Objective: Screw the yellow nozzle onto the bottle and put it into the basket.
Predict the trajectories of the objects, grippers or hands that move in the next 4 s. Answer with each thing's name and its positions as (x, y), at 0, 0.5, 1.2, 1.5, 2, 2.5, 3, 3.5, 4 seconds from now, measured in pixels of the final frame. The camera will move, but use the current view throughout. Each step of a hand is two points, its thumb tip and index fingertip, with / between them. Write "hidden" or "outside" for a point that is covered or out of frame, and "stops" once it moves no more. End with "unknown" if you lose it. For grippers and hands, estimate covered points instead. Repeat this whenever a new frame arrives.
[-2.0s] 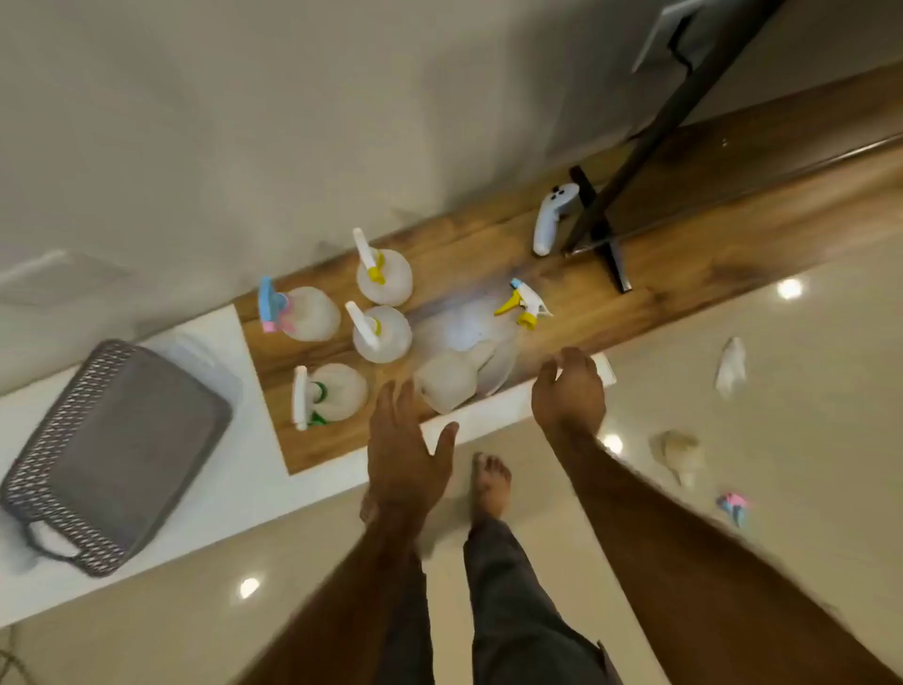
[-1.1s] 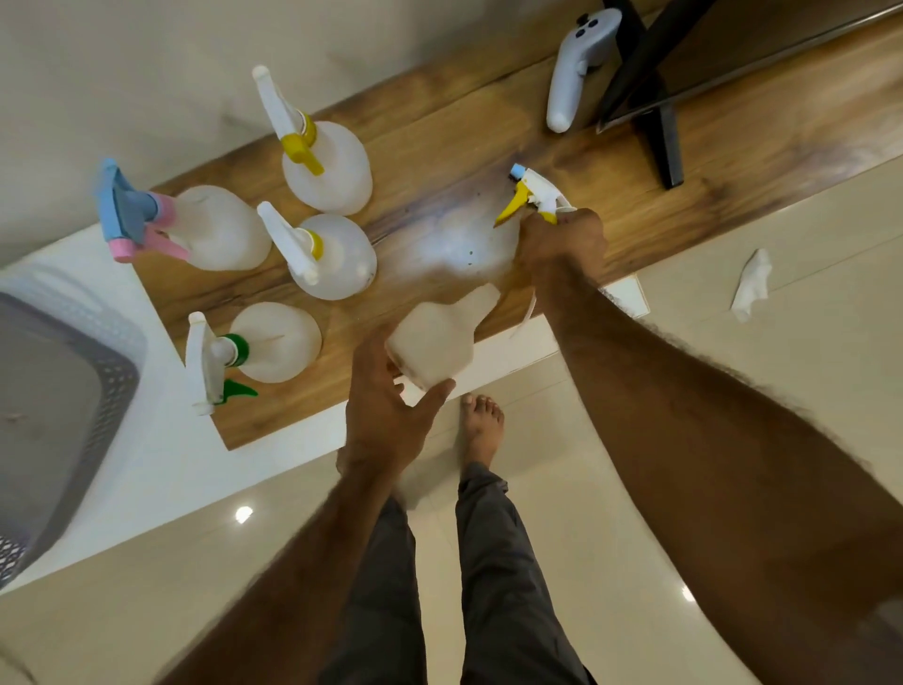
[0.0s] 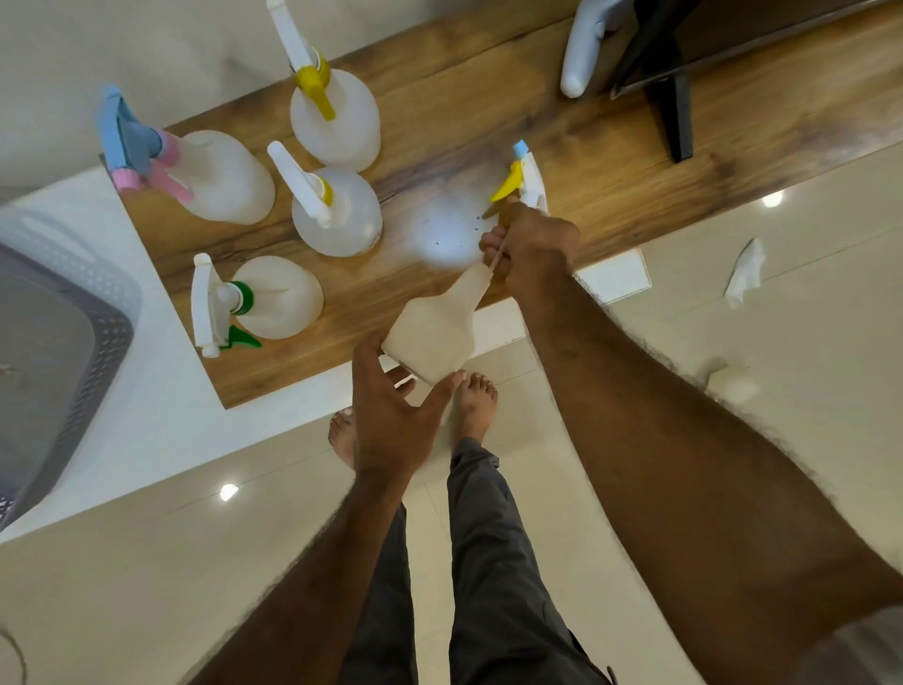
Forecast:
translucent plastic bottle: (433, 333) (431, 317) (443, 309) (454, 309) (453, 309) (455, 309) (459, 311) (438, 318) (447, 304)
yellow and white spray nozzle with blue tip: (522, 178) (481, 207) (492, 197) (490, 191) (486, 195) (509, 202) (513, 204) (505, 220) (516, 201)
left hand: (462, 371)/(392, 332) (459, 354)/(387, 318) (429, 321)/(423, 327) (450, 329)/(429, 329) (444, 313)/(408, 316) (482, 331)/(413, 307) (420, 310)/(452, 328) (400, 317)/(474, 355) (468, 325)/(412, 304)
right hand: (495, 207)/(499, 226) (467, 241)/(469, 255) (477, 238)/(468, 246) (480, 233)/(470, 242) (474, 234)/(466, 245) (485, 237)/(475, 247) (488, 235)/(476, 243) (482, 241)/(464, 244) (489, 227)/(476, 238)

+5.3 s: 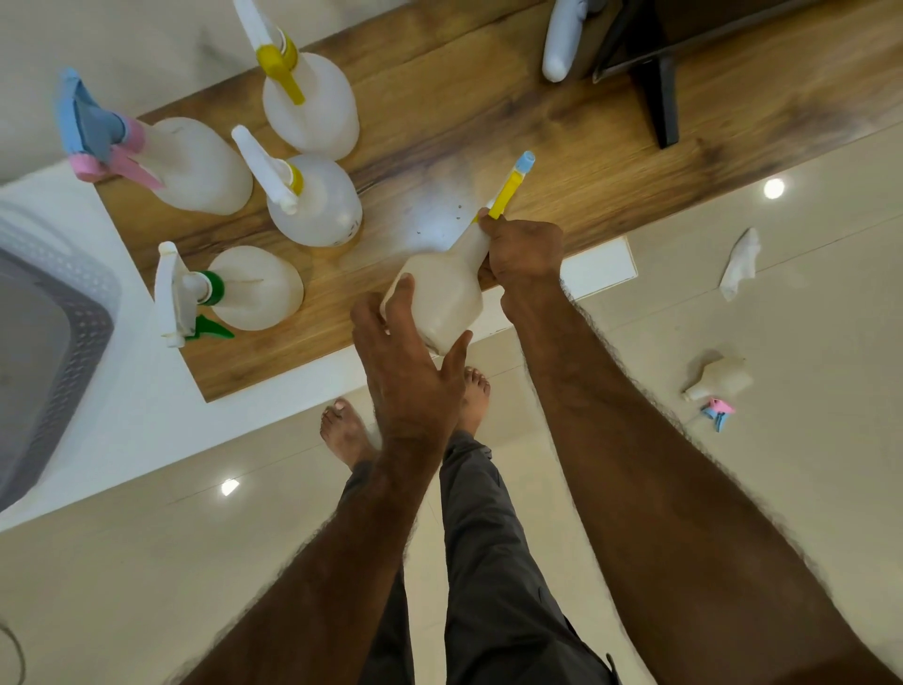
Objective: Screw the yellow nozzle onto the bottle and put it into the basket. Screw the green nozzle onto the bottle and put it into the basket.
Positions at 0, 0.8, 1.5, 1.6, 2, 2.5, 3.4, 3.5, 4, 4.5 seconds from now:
translucent plastic bottle: (437, 294) (393, 418) (134, 435) (104, 428) outside outside outside stops
yellow and white spray nozzle with blue tip: (509, 188) (362, 362) outside outside outside outside outside stops
spray bottle with green and white nozzle: (241, 288) (241, 288) (241, 288) (241, 288) (241, 288) (241, 288) (241, 288) (241, 288) (241, 287) (169, 295)
left hand: (473, 331)/(400, 284) (399, 450)/(357, 394) (82, 438)/(80, 419) (21, 423)/(20, 409) outside outside (116, 346)/(101, 330) (160, 343)/(143, 322) (284, 322)/(221, 270) (195, 320)/(150, 285)
right hand: (476, 212)/(483, 238) (372, 377)/(379, 369) outside/(28, 413) outside outside outside (140, 359)/(141, 333) (191, 365)/(192, 343) (238, 320)/(252, 268) (144, 320)/(149, 273)

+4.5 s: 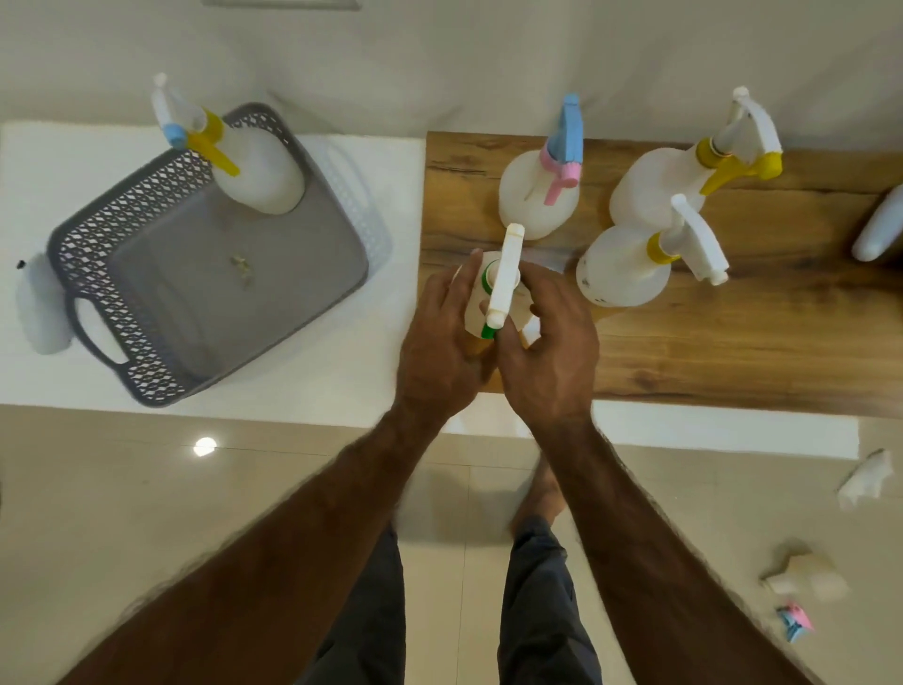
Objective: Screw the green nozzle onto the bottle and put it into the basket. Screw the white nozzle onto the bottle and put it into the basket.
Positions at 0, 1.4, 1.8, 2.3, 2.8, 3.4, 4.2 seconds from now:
spray bottle with green and white nozzle: (499, 291) (294, 237) stops
spray bottle with white nozzle and yellow collar: (634, 261) (634, 261) (634, 261) (634, 261) (628, 266) (599, 281) (245, 337)
left hand: (520, 324)/(475, 274) (300, 267)/(270, 229) (340, 305)/(288, 282) (561, 318)/(533, 275) (636, 289)/(615, 238) (596, 312)/(580, 251) (262, 361)/(197, 307)
right hand: (497, 306)/(514, 270) (290, 246)/(286, 204) (387, 251)/(401, 233) (601, 321)/(633, 307) (613, 296)/(666, 249) (588, 311)/(637, 270) (235, 372)/(284, 306)

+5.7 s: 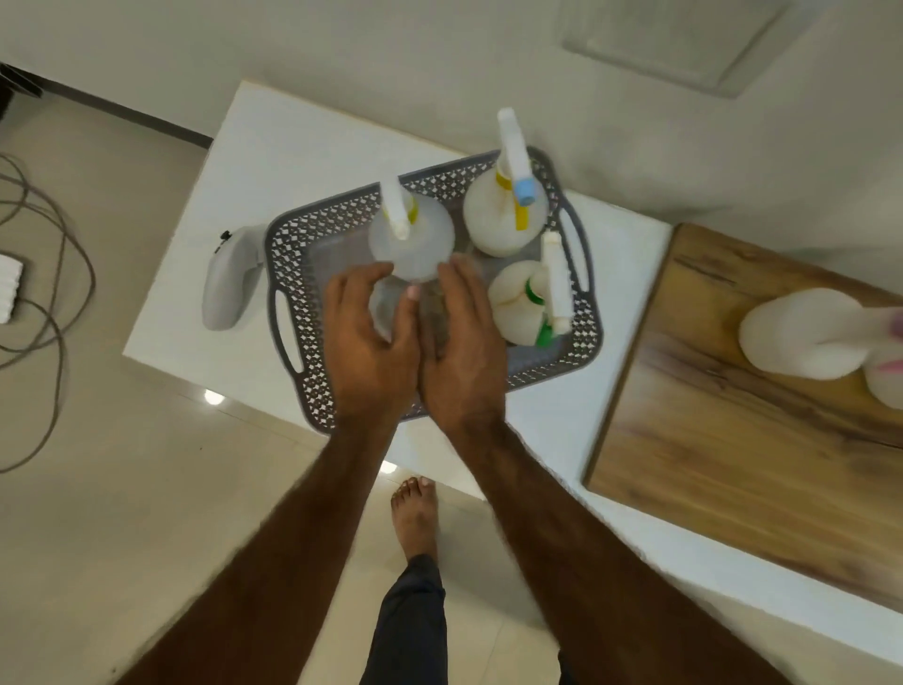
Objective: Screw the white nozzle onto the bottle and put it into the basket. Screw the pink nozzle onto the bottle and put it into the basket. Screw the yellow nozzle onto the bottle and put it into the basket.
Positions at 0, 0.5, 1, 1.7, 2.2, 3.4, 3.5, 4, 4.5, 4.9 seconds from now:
spray bottle with blue and pink nozzle: (818, 333) (818, 333) (818, 333) (796, 369) (550, 428) (433, 318) stops
spray bottle with yellow-tipped nozzle: (887, 376) (887, 376) (887, 376) (887, 376) (887, 376) (887, 376) (887, 376) (887, 376) outside outside
left hand: (410, 298)/(397, 281) (662, 414)/(660, 408) (795, 335)/(787, 294) (772, 382)/(759, 325) (541, 477)/(486, 404) (475, 404)/(465, 405) (544, 427)/(534, 424) (881, 451)/(865, 422) outside outside
right hand: (422, 318)/(449, 277) (678, 431)/(673, 415) (810, 399)/(878, 366) (774, 411)/(841, 364) (527, 478)/(581, 401) (528, 398)/(540, 369) (585, 414)/(590, 386) outside outside outside

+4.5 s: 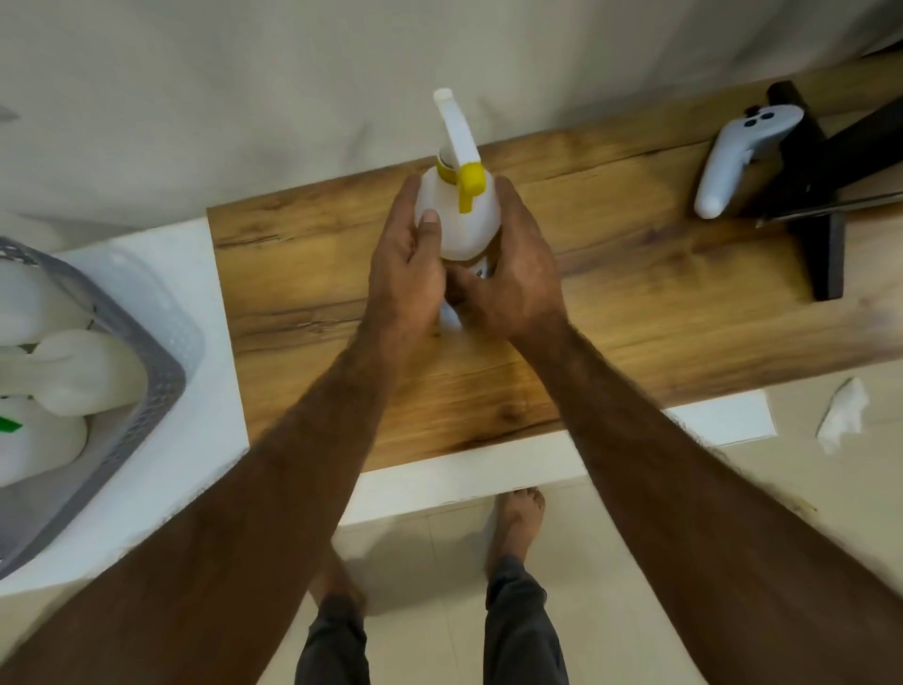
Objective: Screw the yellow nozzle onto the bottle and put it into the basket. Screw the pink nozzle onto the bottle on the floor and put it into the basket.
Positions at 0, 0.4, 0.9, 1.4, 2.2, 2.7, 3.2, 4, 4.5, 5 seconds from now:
spray bottle with yellow-tipped nozzle: (457, 206) (410, 251) outside outside outside outside outside hidden hidden hidden
left hand: (427, 214)/(415, 180) (368, 271)/(351, 221) outside outside outside outside outside (896, 607)/(891, 593) (778, 527)/(832, 530) (753, 543)/(785, 511)
right hand: (435, 263)/(490, 187) (377, 304)/(439, 222) outside outside outside outside outside outside (805, 616)/(799, 620) (791, 592)/(775, 609)

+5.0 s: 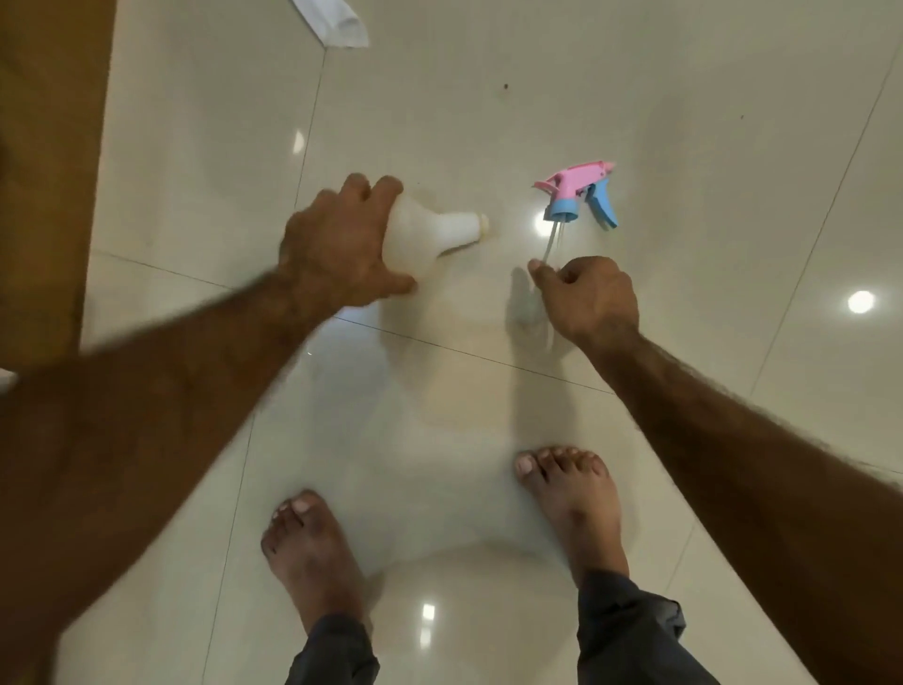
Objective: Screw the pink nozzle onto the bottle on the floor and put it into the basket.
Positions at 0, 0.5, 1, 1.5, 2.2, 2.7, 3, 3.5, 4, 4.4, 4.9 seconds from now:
yellowish translucent plastic bottle: (416, 236) (433, 391) (444, 391) (443, 386) (438, 353) (440, 328) (431, 328) (443, 343) (428, 333) (432, 339) (434, 325)
pink spray nozzle with blue trigger: (576, 185) (576, 189) (588, 188) (587, 204) (551, 235) (528, 265) (527, 270) (555, 292) (555, 291) (555, 298) (551, 292)
left hand: (414, 287)/(393, 194) (475, 428)/(404, 379) (485, 429)/(414, 378) (486, 424)/(412, 368) (479, 386)/(418, 323) (476, 365)/(421, 301) (464, 365)/(419, 302) (471, 391)/(429, 307) (403, 275)/(400, 299) (388, 302)/(432, 353) (407, 308)/(418, 299)
right hand: (540, 260)/(551, 305) (526, 256)/(520, 273) (522, 240)/(515, 255) (520, 256)/(512, 268) (571, 228)/(581, 200) (532, 246)/(538, 258) (522, 263)/(524, 268) (524, 291)/(523, 286) (524, 279)/(515, 281) (528, 290)/(517, 290) (524, 276)/(520, 284)

